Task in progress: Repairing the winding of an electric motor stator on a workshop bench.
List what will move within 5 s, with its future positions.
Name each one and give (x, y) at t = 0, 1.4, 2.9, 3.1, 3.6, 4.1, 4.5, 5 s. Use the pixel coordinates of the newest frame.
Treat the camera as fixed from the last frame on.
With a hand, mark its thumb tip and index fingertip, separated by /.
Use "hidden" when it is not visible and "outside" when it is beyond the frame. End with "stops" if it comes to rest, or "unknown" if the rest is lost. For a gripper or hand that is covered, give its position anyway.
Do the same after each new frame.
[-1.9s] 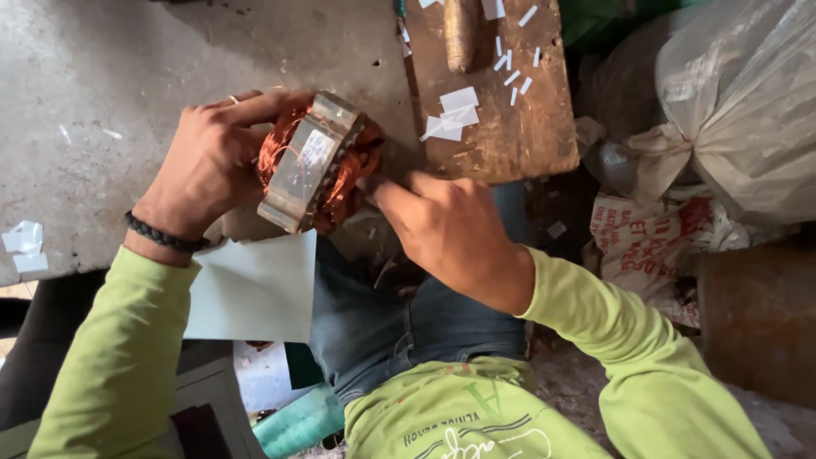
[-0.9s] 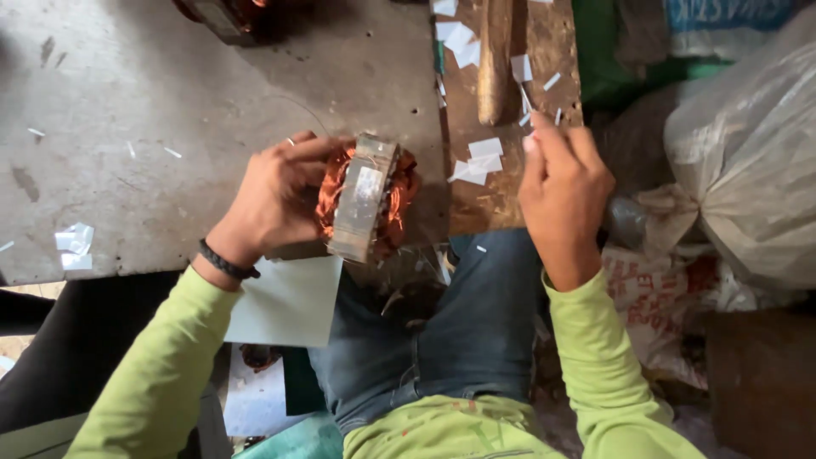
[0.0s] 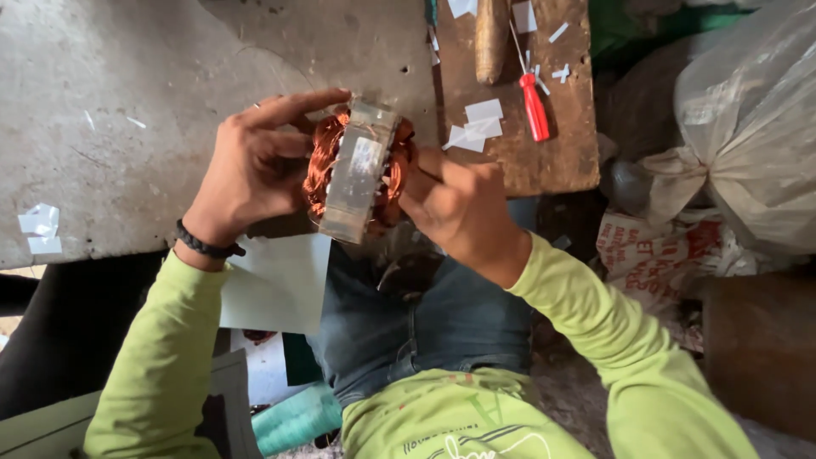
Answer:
small white insulation paper piece: (485, 128) (485, 128) (514, 199) (482, 207) hidden hidden hidden hidden
left hand: (326, 172)/(332, 157) (301, 194)/(300, 200) (364, 233)/(342, 154) (363, 232)/(342, 156) (362, 226)/(339, 153) (365, 222)/(342, 152) (360, 222)/(343, 158) (356, 229)/(342, 171)
right hand: (401, 193)/(397, 168) (424, 196)/(402, 183) (533, 191)/(519, 181) (513, 207)/(488, 190) (398, 189)/(398, 175) (393, 191)/(404, 185) (402, 185)/(400, 173) (403, 193)/(397, 182)

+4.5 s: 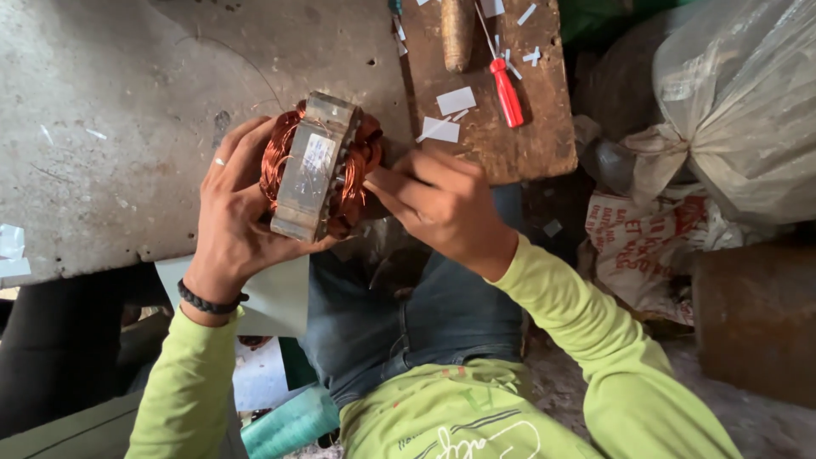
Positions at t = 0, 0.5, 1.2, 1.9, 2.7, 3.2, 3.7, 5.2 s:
copper-wound motor stator: (319, 167) (322, 173) (323, 170) (314, 155) (317, 163) (326, 167) (327, 151) (347, 145)
left hand: (339, 226)/(316, 161) (335, 233)/(317, 174) (348, 255)/(288, 153) (291, 154)/(256, 91) (296, 188)/(273, 123) (319, 188)/(281, 126) (323, 153)/(285, 97) (408, 147)/(335, 124)
right hand: (378, 185)/(375, 173) (381, 193)/(374, 183) (371, 193)/(379, 184) (385, 205)/(376, 189) (400, 212)/(371, 188) (405, 221)/(383, 206) (378, 210)/(361, 191) (344, 221)/(341, 210)

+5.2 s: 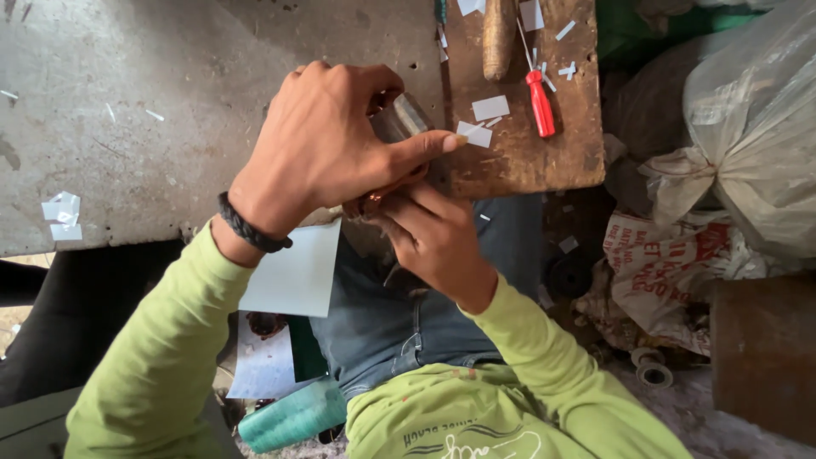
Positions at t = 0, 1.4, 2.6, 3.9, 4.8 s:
copper-wound motor stator: (386, 138) (389, 141) (361, 162) (362, 181) (353, 177)
left hand: (448, 143)/(377, 117) (454, 137)/(365, 126) (377, 241)/(347, 87) (305, 218)/(331, 202) (334, 190)/(340, 155)
right hand: (374, 210)/(374, 199) (394, 190)/(407, 194) (388, 299)/(392, 235) (435, 199)/(422, 181) (439, 164)/(431, 156)

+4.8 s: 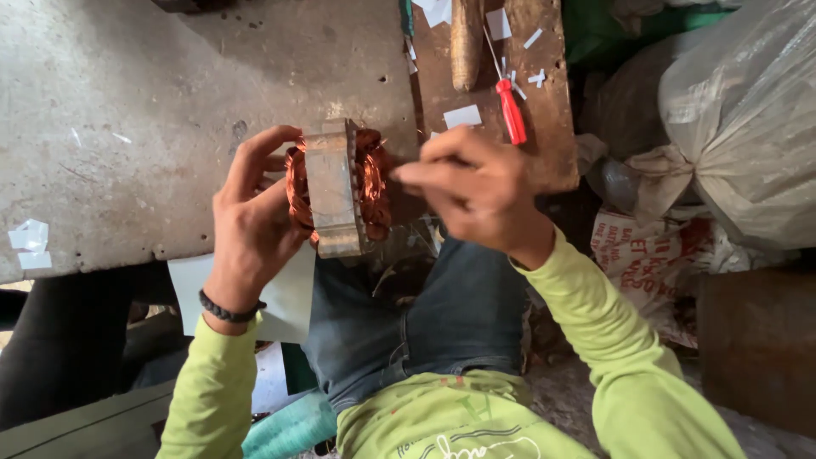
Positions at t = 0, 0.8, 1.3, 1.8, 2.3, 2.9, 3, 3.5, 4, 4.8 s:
left hand: (317, 200)/(320, 166) (341, 205)/(340, 168) (335, 198)/(340, 168) (342, 210)/(345, 153) (312, 216)/(308, 210) (340, 191)/(339, 165) (344, 197)/(340, 165) (334, 186)/(330, 170) (327, 218)/(332, 179) (314, 206)/(293, 197)
right hand: (417, 172)/(409, 165) (432, 187)/(411, 164) (420, 209)/(389, 199) (426, 202)/(381, 183) (420, 208)/(386, 203) (403, 188)/(398, 184) (410, 187)/(399, 177) (413, 196)/(405, 188) (400, 214)/(389, 193) (421, 212)/(405, 190)

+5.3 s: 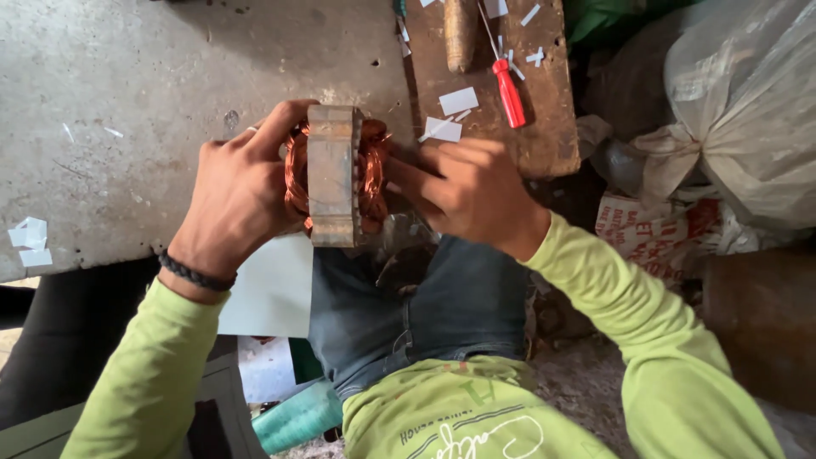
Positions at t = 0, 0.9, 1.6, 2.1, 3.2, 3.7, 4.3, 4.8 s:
left hand: (330, 189)/(310, 156) (319, 195)/(318, 162) (326, 232)/(328, 156) (279, 195)/(310, 164) (318, 168)/(334, 149) (308, 182)/(312, 157) (316, 174)/(326, 143) (316, 168)/(327, 147)
right hand: (413, 187)/(384, 165) (405, 192)/(391, 174) (448, 169)/(438, 143) (388, 178)/(379, 164) (402, 188)/(390, 176) (398, 180)/(393, 166) (391, 190)/(397, 177) (391, 182)/(393, 169)

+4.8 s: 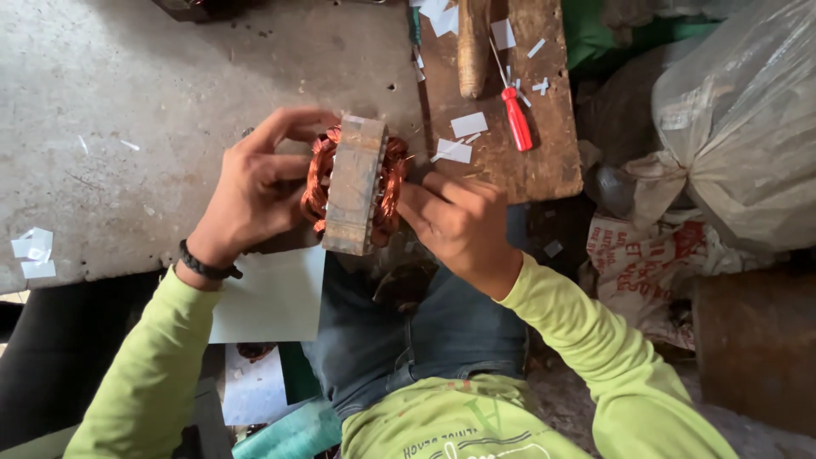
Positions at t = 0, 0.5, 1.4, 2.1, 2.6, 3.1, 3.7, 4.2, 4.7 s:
copper-wound motor stator: (356, 184) (358, 182) (358, 183) (355, 186) (349, 184) (348, 185) (341, 177) stops
red-handled screwdriver: (514, 108) (514, 108) (514, 108) (514, 108) (514, 108) (515, 111) (445, 228) (430, 219) (417, 221)
left hand: (329, 188)/(341, 167) (331, 206)/(340, 176) (327, 188)/(334, 172) (334, 199)/(339, 167) (316, 213)/(314, 195) (350, 250)/(330, 159) (295, 178)/(312, 175) (308, 179)/(321, 163) (317, 175)/(324, 157)
right hand: (401, 202)/(403, 190) (406, 193)/(405, 186) (405, 198)/(411, 196) (401, 205)/(403, 194) (403, 203)/(395, 192) (502, 121)/(521, 97) (437, 239)/(421, 202) (405, 216)/(411, 207) (400, 220)/(401, 213)

